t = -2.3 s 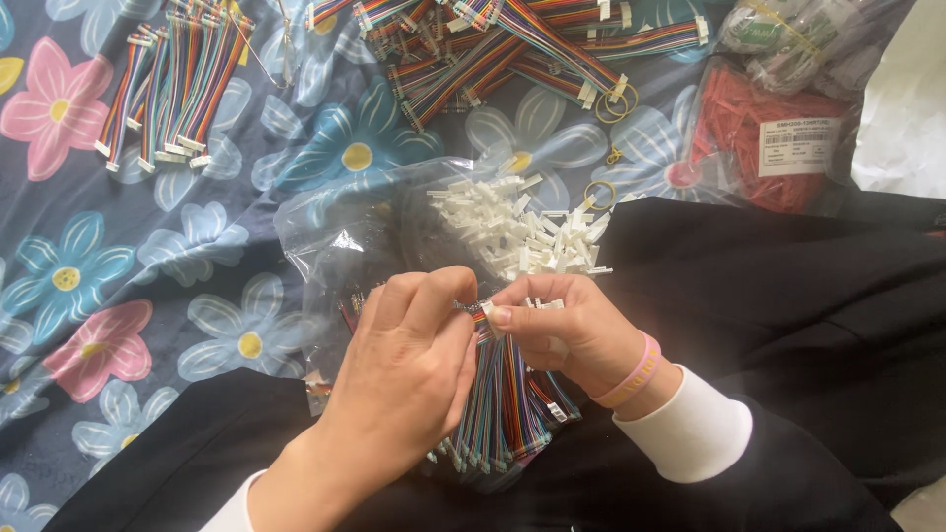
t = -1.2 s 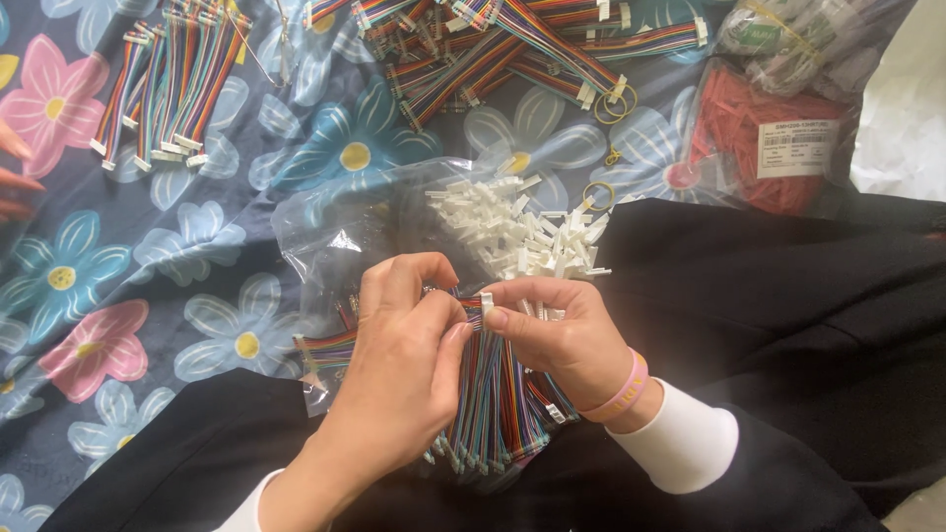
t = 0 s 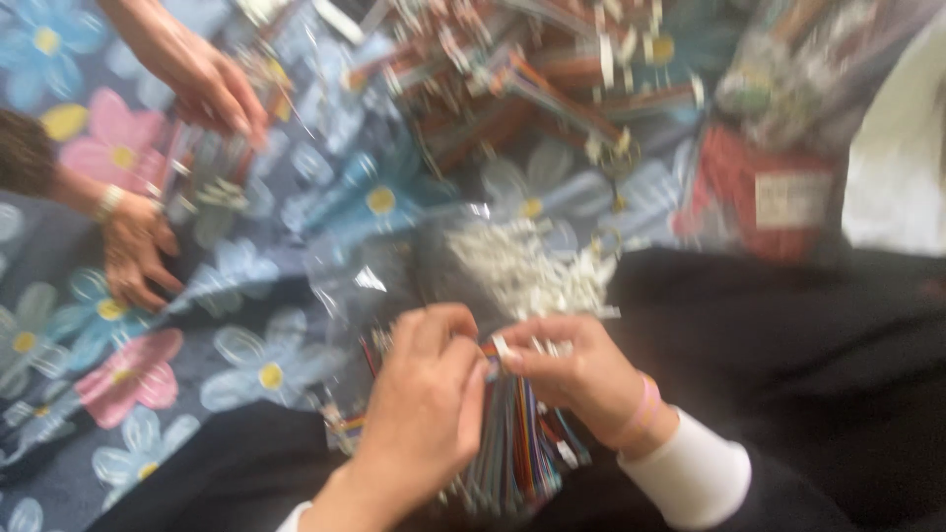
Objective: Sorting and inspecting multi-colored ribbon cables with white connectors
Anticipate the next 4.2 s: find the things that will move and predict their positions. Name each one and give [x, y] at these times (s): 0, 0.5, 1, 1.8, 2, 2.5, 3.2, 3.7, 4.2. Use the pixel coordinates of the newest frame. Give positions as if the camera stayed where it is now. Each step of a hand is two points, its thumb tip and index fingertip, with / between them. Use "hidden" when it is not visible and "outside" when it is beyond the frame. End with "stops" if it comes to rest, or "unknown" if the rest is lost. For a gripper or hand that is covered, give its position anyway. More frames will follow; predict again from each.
large bundle of ribbon cables: [495, 432] [495, 432] [495, 432] [495, 432] [495, 432] [465, 393] [455, 417] [479, 435] [451, 410]
clear plastic bag: [399, 296] [399, 296] [399, 296] [399, 296] [399, 296] [399, 296] [399, 296] [399, 296] [386, 317]
handful of white connectors: [553, 347] [556, 342] [553, 336] [610, 316] hidden hidden hidden hidden hidden
left hand: [483, 368]/[483, 364] [473, 369]/[468, 379] [490, 355]/[489, 361] [542, 82]/outside [500, 235]/[495, 195] [546, 419]/[550, 380] [400, 417]/[360, 385] [485, 428]/[443, 411] [470, 431]/[422, 390]
right hand: [512, 363]/[500, 352] [519, 359]/[507, 351] [513, 347]/[507, 341] [601, 252]/[567, 270] [560, 313]/[542, 320] [567, 447]/[579, 435] [525, 453]/[573, 444] [513, 449]/[539, 460] [497, 451]/[492, 448]

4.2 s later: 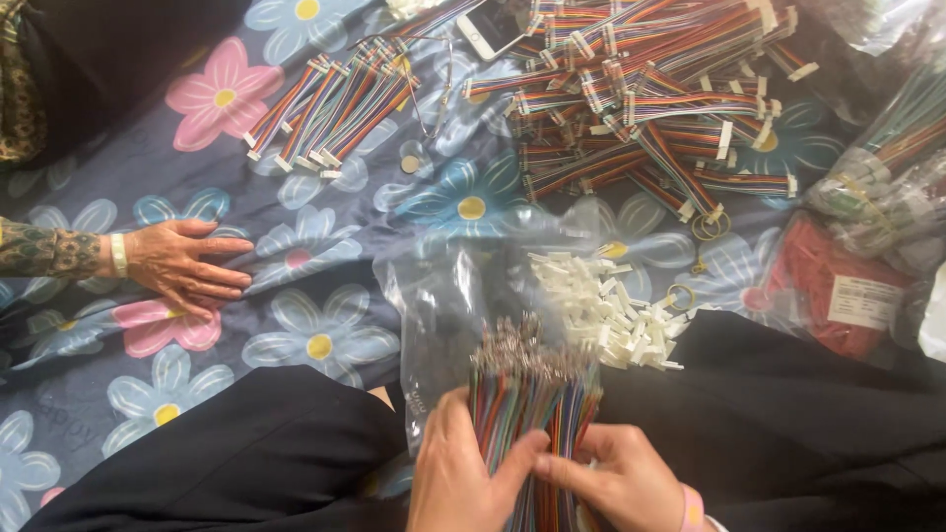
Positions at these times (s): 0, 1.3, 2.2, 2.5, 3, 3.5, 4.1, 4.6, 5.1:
large bundle of ribbon cables: [532, 414] [510, 394] [508, 421] [518, 423] stops
clear plastic bag: [476, 310] [511, 276] [516, 292] stops
rainbow ribbon cable: hidden hidden hidden hidden hidden hidden [534, 414] [526, 435] outside
handful of white connectors: hidden hidden hidden hidden [594, 491] [603, 487] [603, 510] [603, 531] [610, 505]
left hand: [537, 441]/[492, 390] [539, 355]/[471, 288] [514, 476]/[497, 458] [518, 464]/[491, 451] [510, 443]/[492, 442] [507, 459]/[491, 464] [555, 511]/[587, 489] [546, 481]/[570, 465] [553, 494]/[576, 478]
right hand: [548, 470]/[538, 466] [614, 381]/[621, 394] [590, 445]/[572, 456] [560, 473]/[550, 487] [548, 484]/[534, 493] [557, 473]/[533, 480] [558, 513]/outside outside [595, 479]/[552, 461]

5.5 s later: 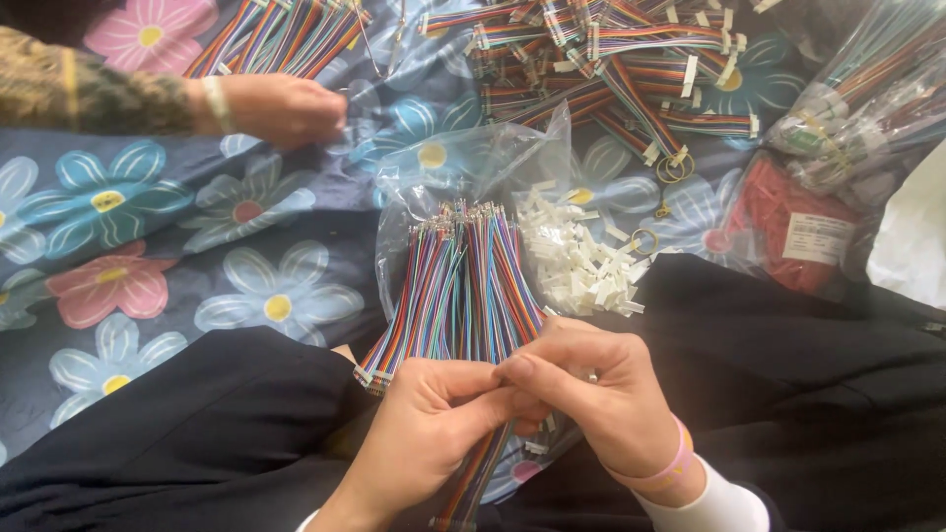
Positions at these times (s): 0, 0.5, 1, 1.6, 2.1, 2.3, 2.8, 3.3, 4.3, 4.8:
rainbow ribbon cable: [485, 451] [477, 434] [447, 418] [446, 445] [441, 456] [438, 461] [435, 458] [430, 455] [426, 437] [425, 433]
handful of white connectors: [574, 385] [579, 358] [567, 383] [567, 426] [569, 442] [588, 431] [586, 430] [585, 421] [571, 411] [565, 413]
white plastic connector: hidden hidden hidden [534, 409] [526, 420] [528, 421] [524, 423] [519, 420] [507, 415] [506, 405]
left hand: [524, 396]/[540, 413] [517, 386]/[533, 380] [486, 367]/[507, 366] [508, 427]/[526, 427] [502, 444]/[523, 445] [499, 446]/[500, 464] [498, 444]/[494, 462] [498, 442]/[491, 460] [485, 437]/[482, 449] [492, 430]/[488, 451]
right hand: [518, 370]/[505, 381] [536, 348]/[514, 333] [565, 350]/[518, 320] [535, 397]/[518, 383] [535, 429]/[510, 409] [541, 410]/[517, 407] [538, 414]/[514, 409] [535, 422]/[512, 409] [519, 426]/[507, 419] [515, 420]/[506, 415]

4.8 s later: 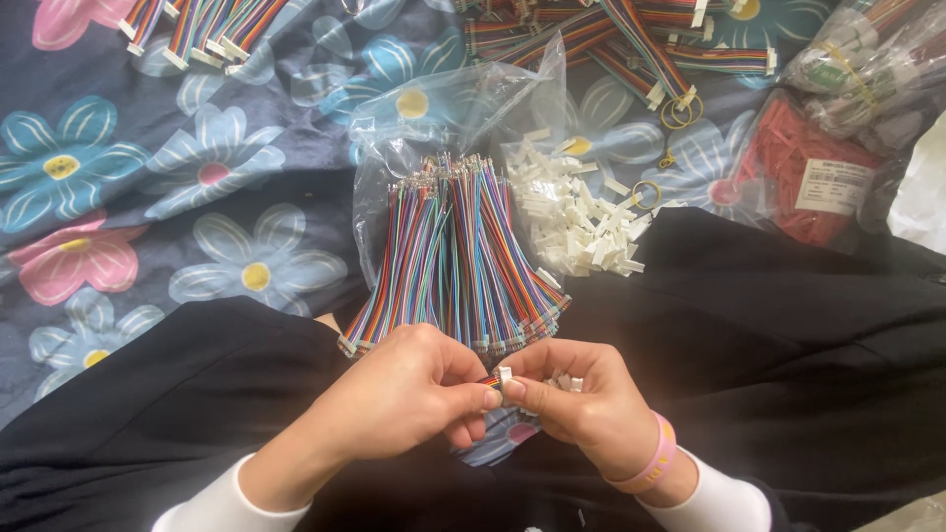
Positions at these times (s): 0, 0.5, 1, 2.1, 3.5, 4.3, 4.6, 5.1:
rainbow ribbon cable: [421, 406] [415, 413] [403, 405] [298, 301] stops
rainbow ribbon cable: hidden hidden hidden hidden [428, 389] [443, 429] [451, 430] [444, 413]
handful of white connectors: [566, 384] [559, 394] [559, 381] [577, 363] hidden [550, 340] [559, 327] [550, 366]
white plastic connector: [504, 377] [498, 386] [497, 365] [273, 259] stops
left hand: [489, 404]/[485, 425] [476, 404]/[460, 442] [476, 392]/[464, 408] [470, 351]/[456, 340] [423, 329]/[456, 310] [485, 371]/[509, 346] [498, 361]/[516, 362] [492, 361]/[507, 371]
right hand: [514, 392]/[505, 387] [504, 403]/[494, 397] [507, 382]/[499, 366] [534, 346]/[514, 342] [529, 458]/[514, 450] [493, 332]/[469, 345] [500, 322]/[492, 324] [523, 309]/[539, 367]

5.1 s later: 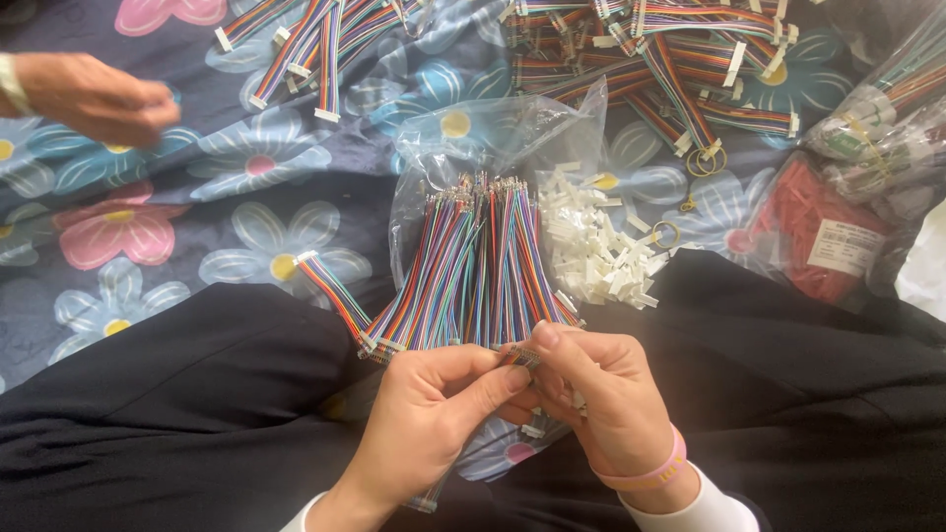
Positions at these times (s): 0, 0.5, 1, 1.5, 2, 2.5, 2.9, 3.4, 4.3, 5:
rainbow ribbon cable: [466, 429] [450, 414] [509, 372] [517, 386] [525, 411] [477, 441] [462, 440] [455, 434] [458, 422] [432, 408]
handful of white connectors: [573, 393] [569, 384] [562, 377] [562, 378] [581, 403] [620, 415] [616, 417] [610, 410] [589, 410] [583, 396]
white plastic connector: hidden hidden hidden hidden hidden [581, 409] [571, 415] [561, 410] [546, 403] [539, 377]
left hand: [519, 382]/[532, 393] [505, 377]/[514, 384] [508, 378]/[516, 389] [512, 405]/[520, 406] [519, 420]/[527, 418] [534, 427]/[526, 442] [527, 430]/[520, 445] [521, 426]/[510, 443] [502, 419]/[496, 447] [506, 400]/[491, 405]
right hand: [551, 334]/[563, 393] [556, 315]/[513, 323] [526, 381]/[544, 372] [538, 373]/[519, 358] [543, 413]/[523, 413] [578, 405]/[556, 393] [571, 412]/[545, 399] [559, 409]/[539, 400] [537, 418]/[523, 404] [532, 391]/[522, 374]

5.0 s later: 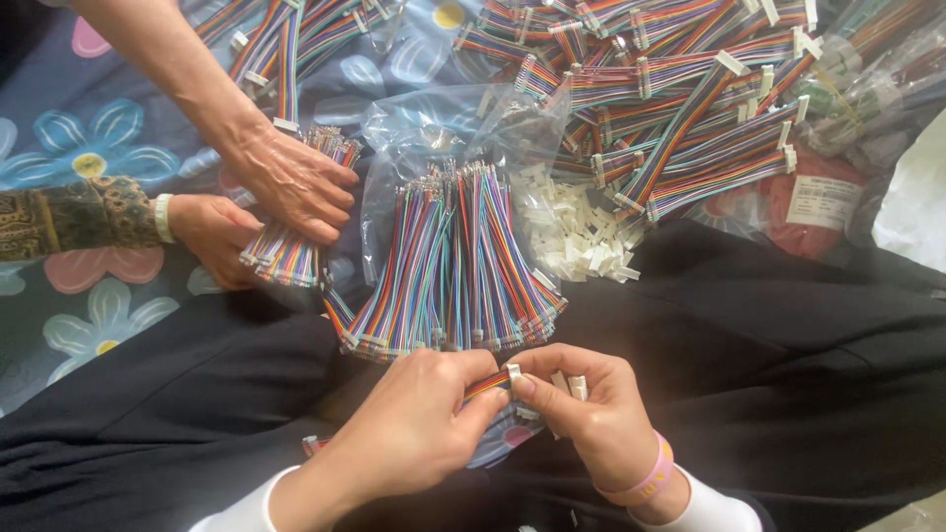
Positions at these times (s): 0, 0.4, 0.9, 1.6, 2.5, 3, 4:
rainbow ribbon cable: [414, 414] [291, 389] [313, 359] stops
small bundle of ribbon cables: [303, 210] [303, 210] [290, 206] [263, 219] [454, 267] [449, 268] [431, 245]
handful of white connectors: [571, 390] [591, 377] [572, 383] hidden hidden hidden hidden
white plastic connector: [513, 375] [305, 293] [274, 342] stops
left hand: [494, 401]/[481, 407] [319, 329]/[327, 300] [329, 221]/[290, 210] [291, 220]/[297, 215] [408, 318]/[423, 295] [392, 322]/[388, 304] [456, 303]/[440, 332]
right hand: [521, 390]/[510, 375] [564, 332]/[540, 329] [544, 342]/[521, 346] [552, 323]/[527, 326] [495, 312]/[478, 285] [500, 311]/[486, 307] [493, 311]/[480, 325]

